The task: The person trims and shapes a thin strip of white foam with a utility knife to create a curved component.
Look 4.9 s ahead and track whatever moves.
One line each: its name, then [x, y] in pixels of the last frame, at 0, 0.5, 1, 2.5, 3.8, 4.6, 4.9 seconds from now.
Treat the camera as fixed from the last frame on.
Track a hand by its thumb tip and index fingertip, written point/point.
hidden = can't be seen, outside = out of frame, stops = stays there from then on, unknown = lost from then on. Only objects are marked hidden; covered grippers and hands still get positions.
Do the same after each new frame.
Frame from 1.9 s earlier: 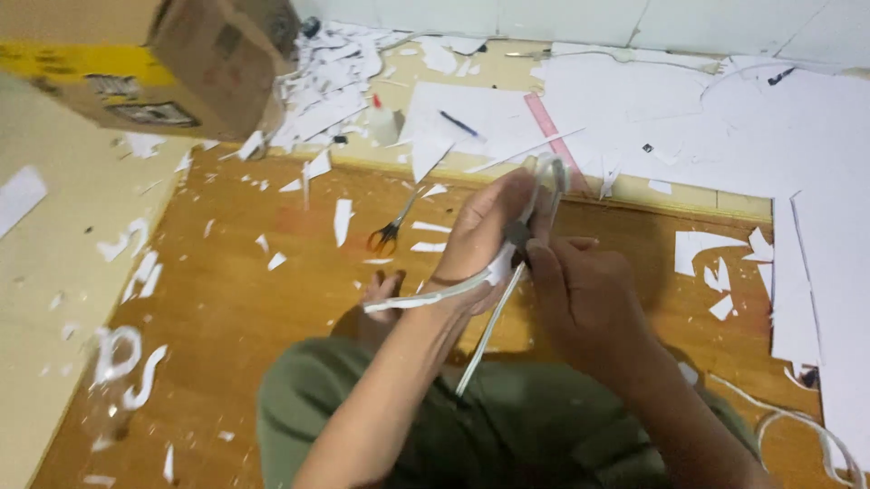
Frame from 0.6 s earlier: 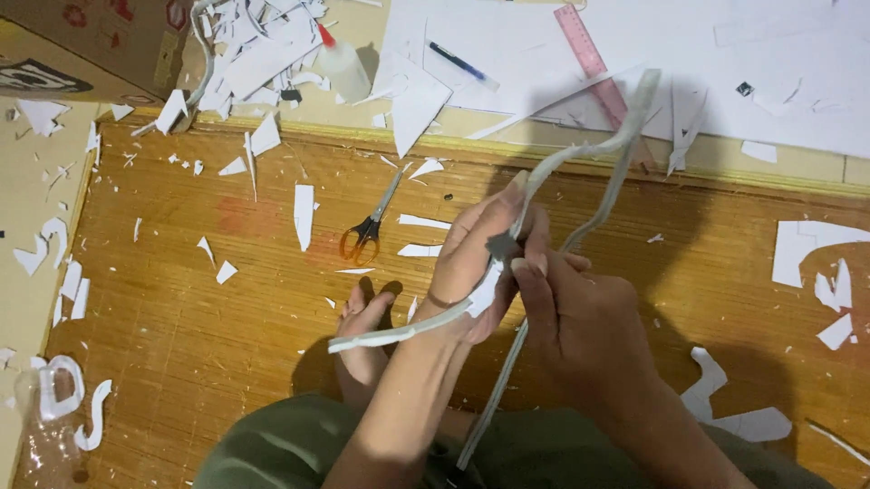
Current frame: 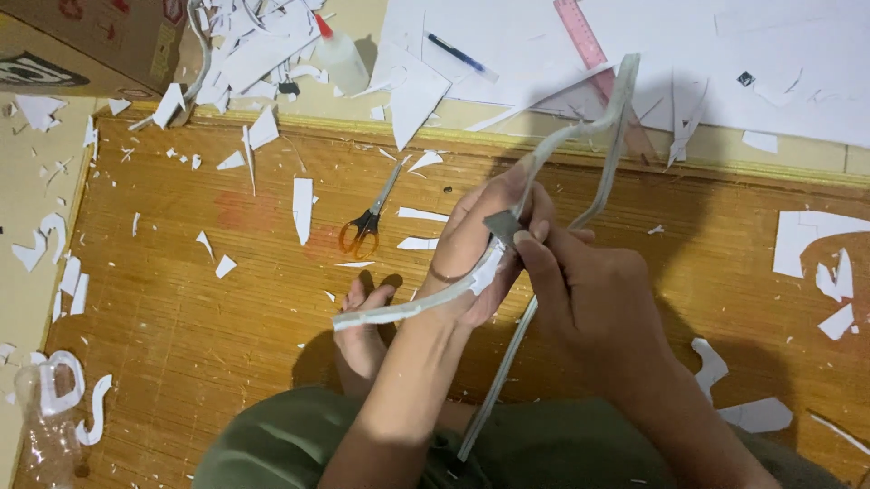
curved white foam strip: [546, 148] [540, 164] [532, 169] [468, 138] [473, 159] [461, 168] [469, 171]
orange and black utility knife: [521, 249] [505, 262] [506, 253] [541, 248] [531, 256] [535, 259] [540, 251]
left hand: [518, 171]/[547, 189] [506, 182]/[521, 223] [514, 173]/[510, 221] [476, 165]/[503, 205] [480, 188]/[506, 208] [457, 195]/[486, 215] [465, 195]/[495, 218]
right hand: [529, 249]/[527, 259] [509, 265]/[507, 281] [524, 240]/[512, 303] [502, 259]/[509, 250] [519, 259]/[512, 248] [520, 254]/[507, 260] [531, 241]/[515, 246]

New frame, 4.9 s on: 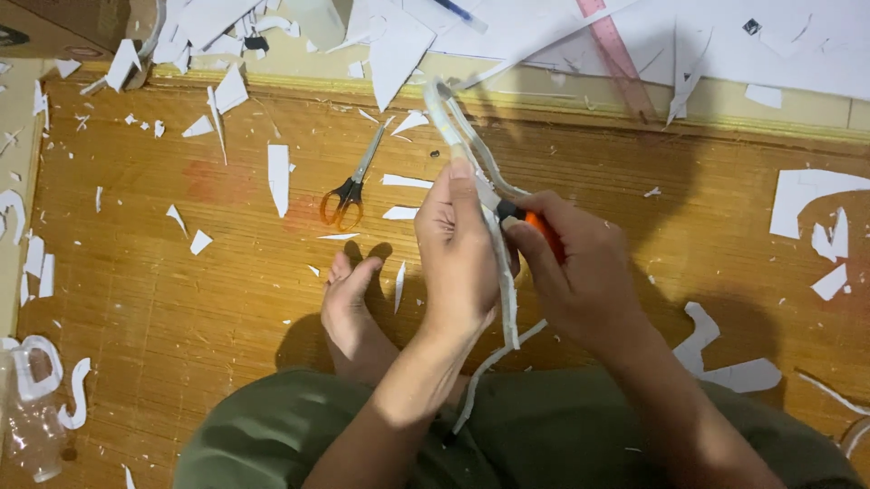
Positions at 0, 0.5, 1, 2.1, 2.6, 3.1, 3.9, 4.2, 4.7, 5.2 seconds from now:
curved white foam strip: [454, 139] [479, 148] [447, 131] [442, 133] [433, 139] [432, 138] [484, 137] [500, 140] [508, 137] [509, 140]
orange and black utility knife: [533, 225] [548, 219] [529, 243] [530, 240] [531, 242] [534, 243] [559, 222] [571, 240] [534, 248] [526, 247]
left hand: [450, 166]/[484, 190] [475, 179]/[515, 207] [439, 157]/[471, 189] [446, 170]/[480, 192] [438, 176]/[473, 198] [434, 172]/[472, 198] [465, 174]/[485, 221] [478, 188]/[503, 214] [488, 175]/[554, 183] [492, 186]/[538, 208]
right hand: [523, 215]/[506, 220] [543, 206]/[521, 211] [509, 240]/[508, 219] [502, 243]/[501, 198] [503, 246]/[506, 203] [504, 247]/[506, 202] [576, 188]/[538, 213] [591, 187]/[563, 258] [545, 221]/[541, 279] [535, 220]/[532, 274]

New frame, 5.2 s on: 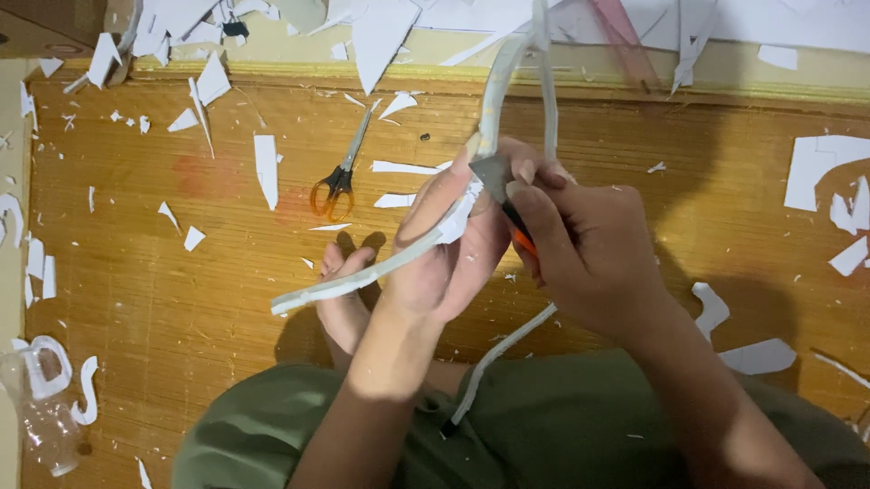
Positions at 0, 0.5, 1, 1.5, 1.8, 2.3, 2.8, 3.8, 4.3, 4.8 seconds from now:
curved white foam strip: [491, 109] [493, 111] [494, 116] [506, 124] [513, 126] [518, 120] [501, 116] [488, 116] [479, 106] [481, 111]
orange and black utility knife: [519, 227] [521, 220] [512, 232] [505, 238] [507, 243] [513, 239] [509, 209] [489, 266] [495, 243] [490, 243]
left hand: [474, 163]/[526, 186] [465, 153]/[521, 164] [468, 150]/[510, 182] [470, 158]/[494, 182] [476, 158]/[501, 177] [492, 153]/[523, 159] [475, 158]/[490, 155] [470, 144]/[499, 146] [463, 147]/[493, 154] [461, 155]/[485, 154]
right hand: [527, 198]/[527, 256] [525, 193]/[516, 245] [515, 206]/[518, 248] [509, 220]/[514, 252] [511, 224]/[517, 270] [522, 212]/[521, 273] [505, 224]/[499, 249] [467, 272]/[466, 287] [498, 223]/[484, 260] [489, 232]/[487, 270]

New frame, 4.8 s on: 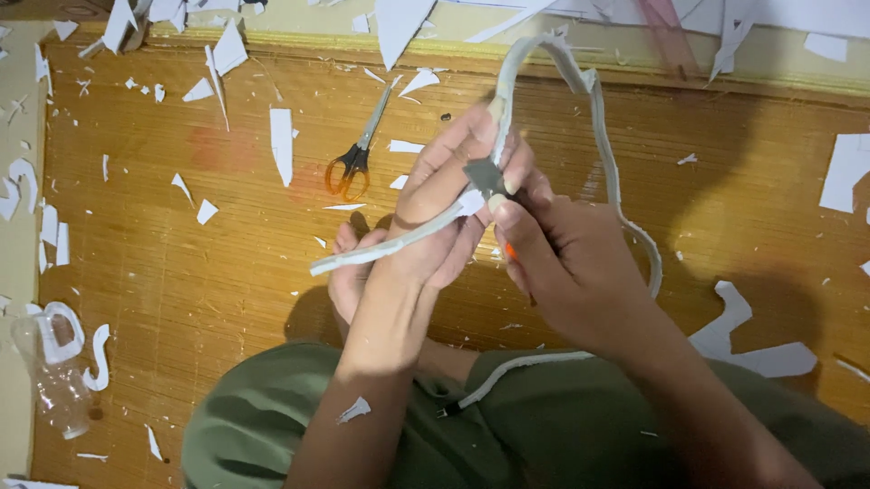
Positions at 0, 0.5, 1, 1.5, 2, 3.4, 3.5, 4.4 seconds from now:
curved white foam strip: [506, 90] [511, 100] [510, 106] [532, 127] [517, 113] [465, 71] [464, 71] [498, 93]
orange and black utility knife: [507, 231] [506, 233] [520, 228] [509, 248] [514, 240] [527, 223] [525, 225] [534, 237]
left hand: [482, 136]/[507, 136] [487, 142]/[510, 152] [478, 133]/[528, 130] [499, 143]/[518, 172] [491, 132]/[517, 159] [452, 101]/[475, 131] [447, 103]/[471, 128] [474, 130]/[517, 122]
right hand: [506, 219]/[502, 259] [505, 228]/[512, 274] [524, 222]/[519, 264] [506, 241]/[519, 286] [513, 230]/[497, 249] [504, 236]/[494, 181] [504, 236]/[496, 200] [548, 189]/[528, 262]

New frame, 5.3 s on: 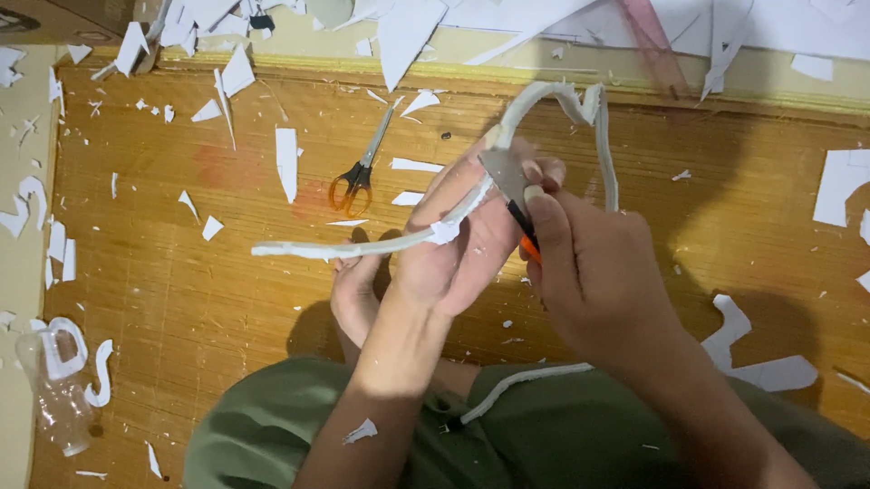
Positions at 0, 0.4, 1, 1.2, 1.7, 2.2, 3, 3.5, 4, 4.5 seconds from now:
curved white foam strip: [511, 118] [508, 125] [512, 129] [512, 130] [502, 112] [493, 114] [486, 109] [489, 104] [500, 113] [503, 119]
orange and black utility knife: [525, 225] [517, 228] [502, 247] [502, 248] [507, 249] [507, 273] [527, 238] [521, 240] [516, 250] [530, 238]
left hand: [484, 163]/[520, 155] [486, 161]/[508, 147] [485, 155]/[512, 141] [485, 158]/[509, 144] [480, 141]/[515, 175] [483, 145]/[510, 160] [467, 138]/[500, 174] [471, 142]/[502, 165] [484, 144]/[510, 178] [491, 172]/[522, 162]
right hand: [537, 206]/[529, 261] [535, 212]/[531, 253] [518, 236]/[516, 263] [512, 233]/[514, 267] [521, 229]/[518, 264] [508, 250]/[521, 326] [531, 223]/[546, 292] [526, 231]/[538, 274] [515, 244]/[539, 298] [538, 228]/[535, 277]

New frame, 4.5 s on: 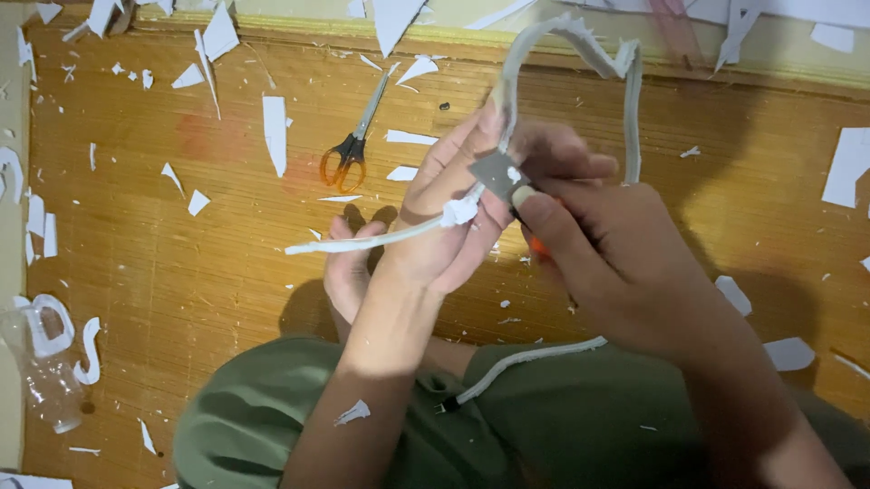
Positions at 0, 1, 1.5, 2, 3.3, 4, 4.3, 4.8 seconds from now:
curved white foam strip: [508, 87] [506, 79] [509, 81] [513, 81] [491, 78] [506, 82] [513, 89] [496, 78]
orange and black utility knife: [533, 220] [517, 235] [533, 214] [512, 232] [506, 219] [521, 237] [506, 250] [520, 242]
left hand: [494, 147]/[529, 136] [478, 113]/[522, 143] [488, 129]/[520, 141] [495, 111]/[522, 140] [480, 119]/[512, 148] [498, 136]/[525, 138] [501, 126]/[529, 161] [479, 113]/[515, 158]
right hand: [542, 210]/[538, 262] [508, 241]/[520, 280] [532, 219]/[532, 254] [502, 239]/[488, 235] [509, 216]/[512, 252] [526, 211]/[522, 270] [503, 235]/[516, 288] [534, 220]/[519, 277]

